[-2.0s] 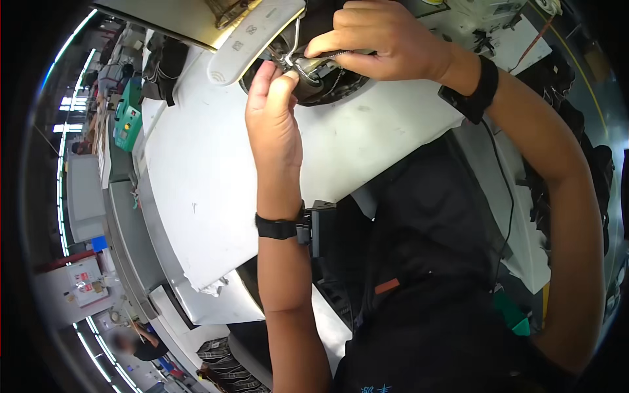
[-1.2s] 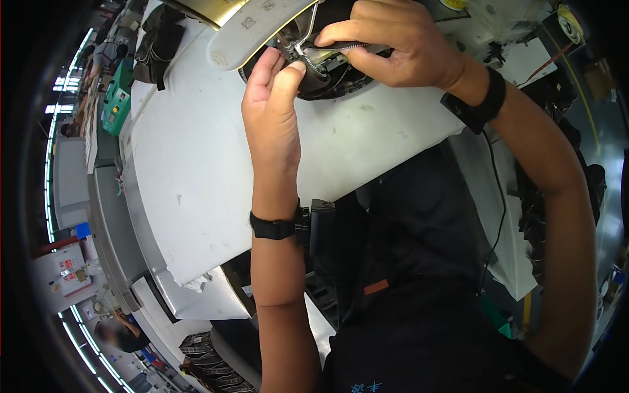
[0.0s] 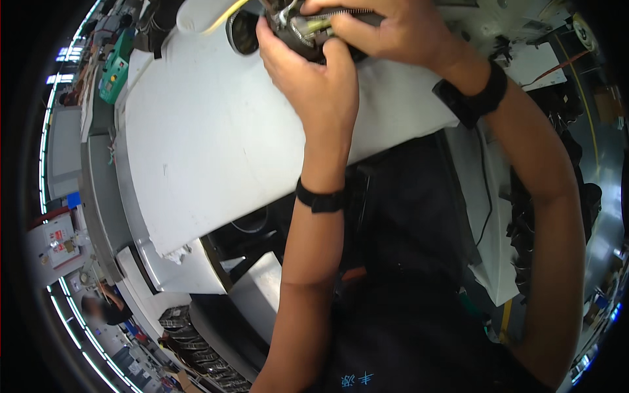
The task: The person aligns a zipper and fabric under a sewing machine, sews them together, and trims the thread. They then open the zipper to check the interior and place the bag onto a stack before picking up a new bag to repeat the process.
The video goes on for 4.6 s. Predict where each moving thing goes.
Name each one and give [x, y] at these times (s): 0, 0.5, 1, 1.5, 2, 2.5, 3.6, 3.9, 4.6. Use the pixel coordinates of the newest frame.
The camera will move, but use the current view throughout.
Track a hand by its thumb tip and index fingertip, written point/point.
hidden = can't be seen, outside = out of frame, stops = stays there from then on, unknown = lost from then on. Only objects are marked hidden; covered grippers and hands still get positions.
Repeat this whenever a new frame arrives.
dark olive zippered bag with plaid lining: [307, 41] [288, 40] [319, 59] [320, 57] [321, 58] [322, 56] [321, 56] [319, 55] [300, 47]
left hand: [332, 42]/[268, 22] [320, 42]/[305, 46] [321, 67]/[320, 94] [295, 37]/[273, 31] [291, 36]/[277, 26] [290, 35]/[278, 23] [285, 34]/[275, 20] [285, 25]/[275, 16] [294, 69]/[250, 49]
right hand: [335, 15]/[320, 3] [325, 16]/[309, 4] [336, 23]/[324, 18] [342, 22]/[320, 10] [343, 23]/[322, 10] [340, 18]/[315, 4] [329, 12]/[313, 1] [332, 14]/[310, 1] [340, 59]/[339, 36]

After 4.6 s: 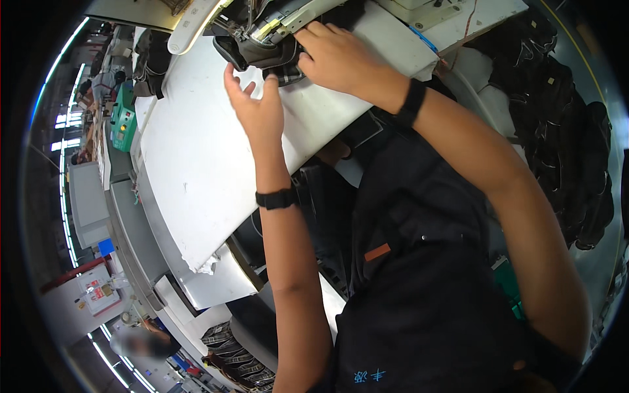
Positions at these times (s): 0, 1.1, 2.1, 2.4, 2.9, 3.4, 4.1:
dark olive zippered bag with plaid lining: [270, 54] [282, 110] [304, 114] [294, 118] [297, 133] [284, 118] [286, 111]
left hand: [270, 72]/[233, 68] [200, 168]/[194, 134] [250, 113]/[240, 125] [310, 149]/[300, 152] [275, 153]/[270, 153] [316, 119]/[297, 108] [315, 123]/[291, 102]
right hand: [305, 53]/[297, 35] [331, 104]/[310, 49] [375, 161]/[375, 154] [318, 115]/[346, 118] [344, 147]/[357, 144] [319, 96]/[315, 92] [314, 111]/[306, 101]

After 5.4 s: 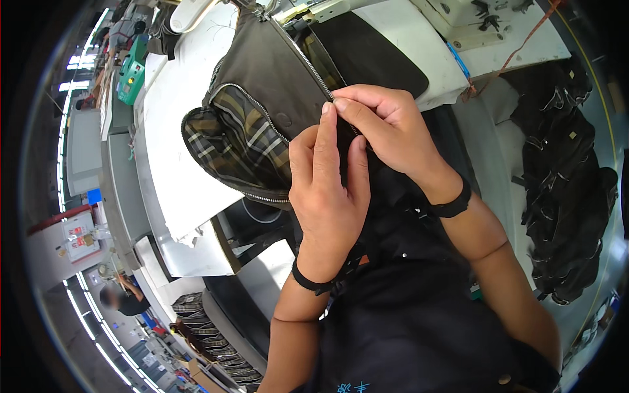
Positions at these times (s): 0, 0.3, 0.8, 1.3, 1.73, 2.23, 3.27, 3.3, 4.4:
dark olive zippered bag with plaid lining: [285, 110] [288, 113] [286, 105] [268, 82] [270, 80] [268, 72] [278, 90] [277, 89] [276, 102]
left hand: [356, 142]/[328, 104] [368, 152]/[328, 107] [368, 184]/[352, 145] [346, 199]/[307, 105] [336, 190]/[304, 109] [332, 168]/[299, 92] [293, 102]/[267, 37] [291, 109]/[264, 45] [252, 174]/[225, 135]
right hand: [341, 102]/[328, 102] [342, 99]/[332, 102] [320, 99]/[324, 112] [311, 106]/[309, 120] [314, 122]/[313, 132] [311, 102]/[308, 113] [283, 42]/[277, 56] [283, 41]/[278, 54] [300, 133]/[315, 110]

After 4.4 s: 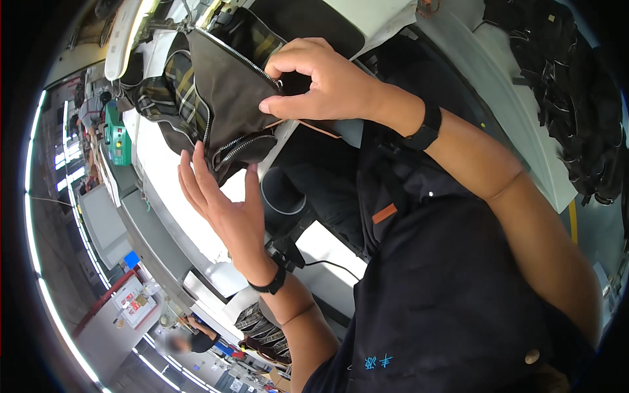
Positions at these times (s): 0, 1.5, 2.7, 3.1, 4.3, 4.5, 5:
dark olive zippered bag with plaid lining: [236, 93] [220, 76] [218, 75] [220, 84] [200, 82] [200, 80] [211, 70]
left hand: [246, 169]/[203, 143] [263, 101]/[250, 70] [304, 122]/[248, 89] [301, 120]/[256, 87] [259, 80]/[217, 44] [247, 71]/[208, 42] [228, 64]/[196, 40]
right hand: [270, 109]/[275, 84] [272, 97]/[281, 88] [265, 100]/[278, 93] [271, 101]/[284, 94] [224, 48]/[239, 51] [220, 41]/[236, 52] [214, 29]/[229, 46]

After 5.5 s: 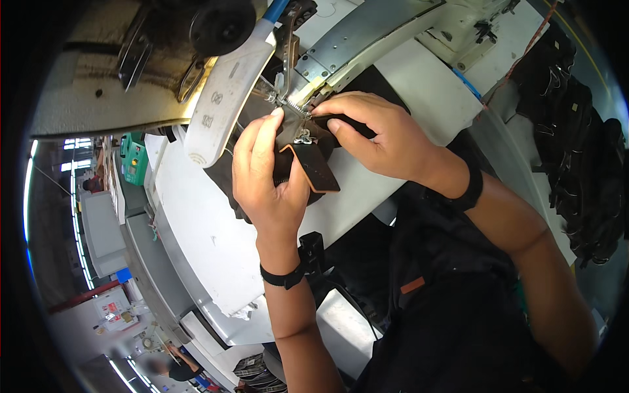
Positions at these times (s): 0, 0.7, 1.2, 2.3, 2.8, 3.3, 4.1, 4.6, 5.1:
dark olive zippered bag with plaid lining: [300, 142] [298, 147] [298, 145] [335, 128] [333, 122] [340, 122] [345, 132] [347, 110] [355, 117]
left hand: [301, 146]/[280, 113] [304, 138]/[277, 114] [302, 134]/[277, 117] [299, 117]/[276, 109] [316, 121]/[283, 119] [323, 138]/[294, 121] [311, 116]/[293, 119] [304, 110]/[294, 117] [300, 98]/[296, 118]
right hand: [334, 126]/[319, 114] [325, 120]/[323, 111] [323, 112]/[324, 108] [344, 90]/[352, 79] [358, 70]/[365, 63] [330, 58]/[340, 59] [338, 69]/[368, 61] [312, 50]/[340, 50] [312, 68]/[347, 58]

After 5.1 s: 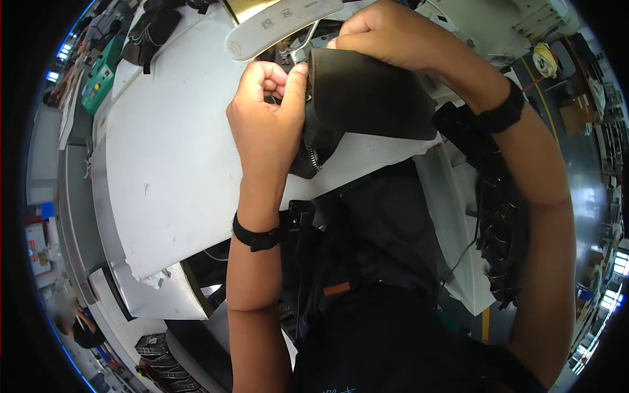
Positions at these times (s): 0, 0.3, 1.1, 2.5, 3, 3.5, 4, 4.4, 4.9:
dark olive zippered bag with plaid lining: [339, 103] [342, 117] [338, 98] [323, 93] [331, 99] [333, 101] [330, 102] stops
left hand: [302, 69]/[289, 84] [304, 68]/[290, 84] [309, 72]/[297, 82] [287, 59]/[284, 80] [288, 89]/[289, 81] [293, 103]/[298, 81] [291, 105]/[301, 82] [285, 103]/[295, 79] [291, 96]/[293, 73]
right hand: [326, 49]/[354, 55] [328, 64]/[352, 64] [331, 37]/[339, 43] [331, 29]/[342, 37] [335, 35]/[350, 43] [342, 36]/[355, 46] [340, 35]/[356, 48] [342, 36]/[351, 45] [342, 32]/[354, 43]

